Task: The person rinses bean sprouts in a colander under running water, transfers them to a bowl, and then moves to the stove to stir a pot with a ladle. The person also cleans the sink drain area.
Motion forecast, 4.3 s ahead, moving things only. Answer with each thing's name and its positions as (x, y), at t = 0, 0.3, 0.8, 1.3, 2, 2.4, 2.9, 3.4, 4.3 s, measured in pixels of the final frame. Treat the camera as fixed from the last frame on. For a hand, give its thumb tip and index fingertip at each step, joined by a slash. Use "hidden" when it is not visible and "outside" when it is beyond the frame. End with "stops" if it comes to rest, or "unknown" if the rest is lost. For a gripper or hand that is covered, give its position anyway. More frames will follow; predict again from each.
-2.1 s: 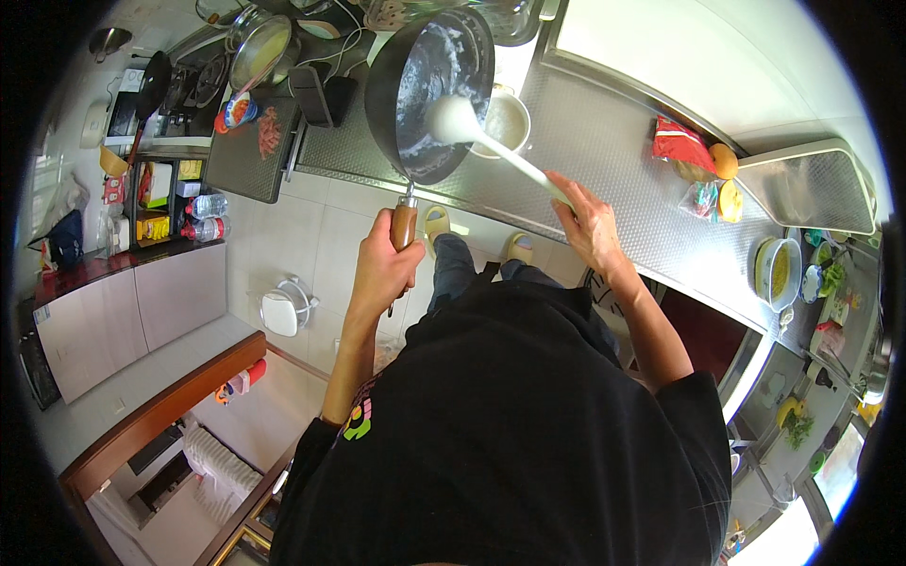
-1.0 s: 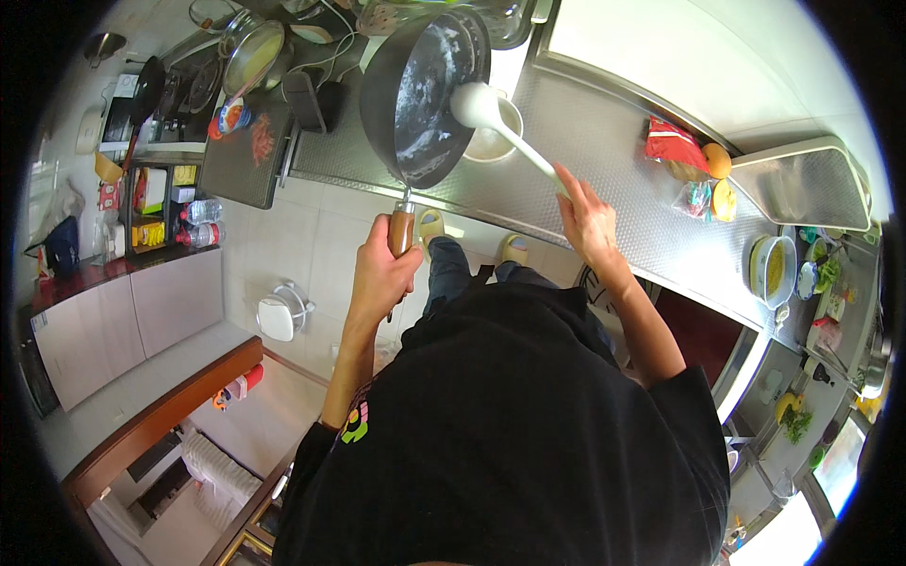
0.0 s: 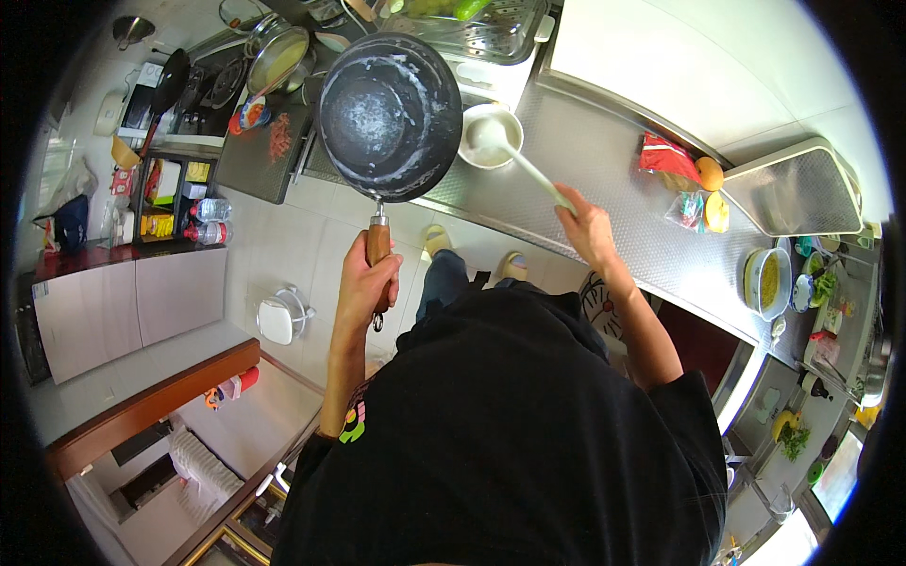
black wok with wooden handle: (389, 117) (379, 126) (394, 148) (334, 195) (424, 160) (647, 211) (765, 262) (669, 230) (441, 281)
white plastic ladle: (518, 157) (527, 142) (423, 178) (352, 210) (437, 186) (640, 238) (757, 284) (666, 259) (465, 301)
crumpled white tissue: (777, 328) (777, 328) (777, 328) (777, 328) (777, 328) (777, 328) (777, 328) (767, 307) (557, 198)
left hand: (398, 255)/(391, 244) (386, 256)/(380, 246) (353, 261)/(365, 255) (304, 312)/(315, 302) (343, 285)/(357, 276) (522, 277)/(534, 271) (718, 338)/(716, 330) (619, 402)/(617, 377) (429, 432)/(428, 413)
right hand: (560, 209)/(559, 187) (562, 201)/(556, 186) (470, 206)/(429, 224) (516, 181)/(517, 163) (590, 280)/(587, 288) (660, 357)/(656, 345) (774, 313)/(790, 309) (756, 312)/(760, 303) (536, 219)/(530, 195)

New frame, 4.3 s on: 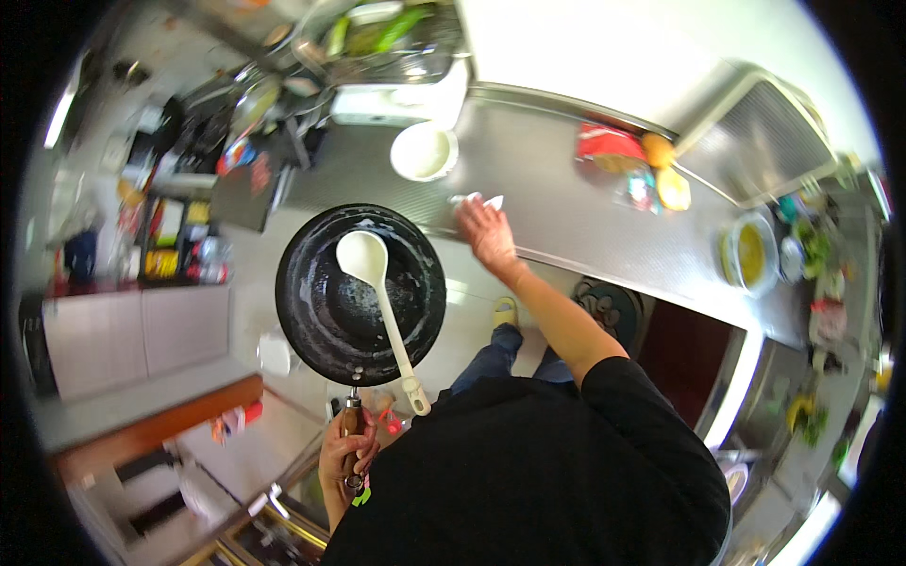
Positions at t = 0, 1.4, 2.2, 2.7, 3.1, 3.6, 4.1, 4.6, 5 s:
black wok with wooden handle: (361, 294) (809, 313) (784, 280) (784, 272) (780, 271) stops
white plastic ladle: (386, 311) (803, 328) (778, 293) (779, 287) (775, 287) stops
crumpled white tissue: (480, 204) (737, 395) stops
clump of bean sprout scraps: (734, 339) (734, 339) (734, 339) (747, 342) (747, 342) (748, 354) (744, 340) (745, 338) (755, 338)
left hand: (365, 438)/(366, 421) (799, 311)/(791, 311) (792, 281)/(783, 279) (794, 289)/(784, 286) stops
right hand: (471, 231)/(461, 208) (726, 401)/(732, 397) (713, 341)/(711, 338) (739, 326)/(739, 324) (742, 306)/(740, 302) (756, 322)/(758, 322) (733, 342)/(730, 344) (745, 339)/(747, 346) (749, 327)/(759, 335)

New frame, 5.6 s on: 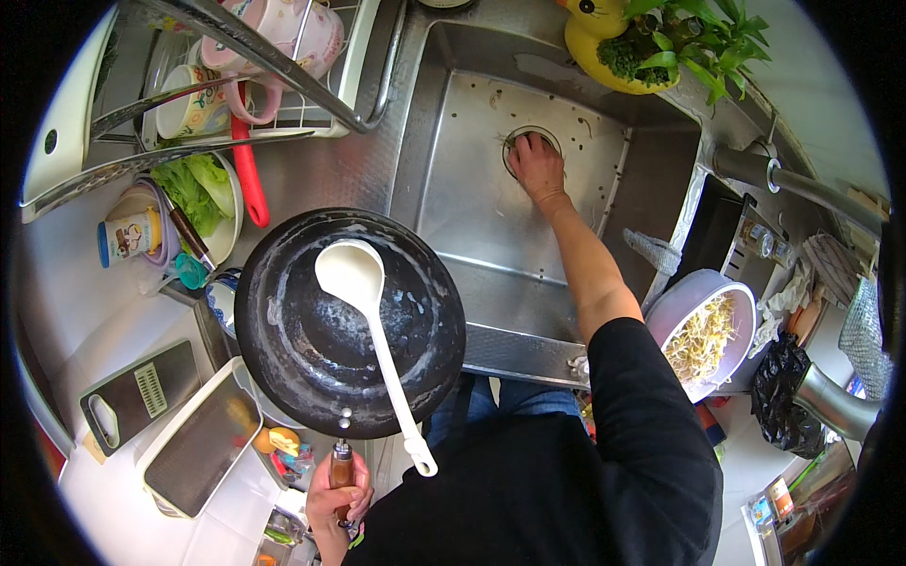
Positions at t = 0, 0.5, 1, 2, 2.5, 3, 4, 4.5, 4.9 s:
black wok with wooden handle: (350, 323) (344, 328) (337, 331) (372, 346) (363, 340) (359, 355) (374, 320) (366, 314) (362, 315)
white plastic ladle: (379, 341) (375, 347) (369, 351) (397, 365) (393, 357) (389, 377) (406, 346) (399, 338) (394, 337)
clump of bean sprout scraps: (531, 149) (552, 153) (582, 191) (655, 376) (653, 374) hidden hidden hidden hidden
left hand: (357, 493)/(358, 468) (357, 500)/(359, 475) (348, 493)/(350, 470) (334, 477)/(342, 458) (335, 479)/(341, 457) (328, 483)/(336, 463) (352, 494)/(356, 469) stops
right hand: (513, 153)/(521, 144) (566, 128)/(557, 130) (595, 162)/(578, 162) (655, 358)/(661, 359) (715, 409)/(713, 403) (653, 379)/(654, 374) (544, 164)/(565, 164) (535, 141)/(539, 129) (514, 146)/(514, 130)

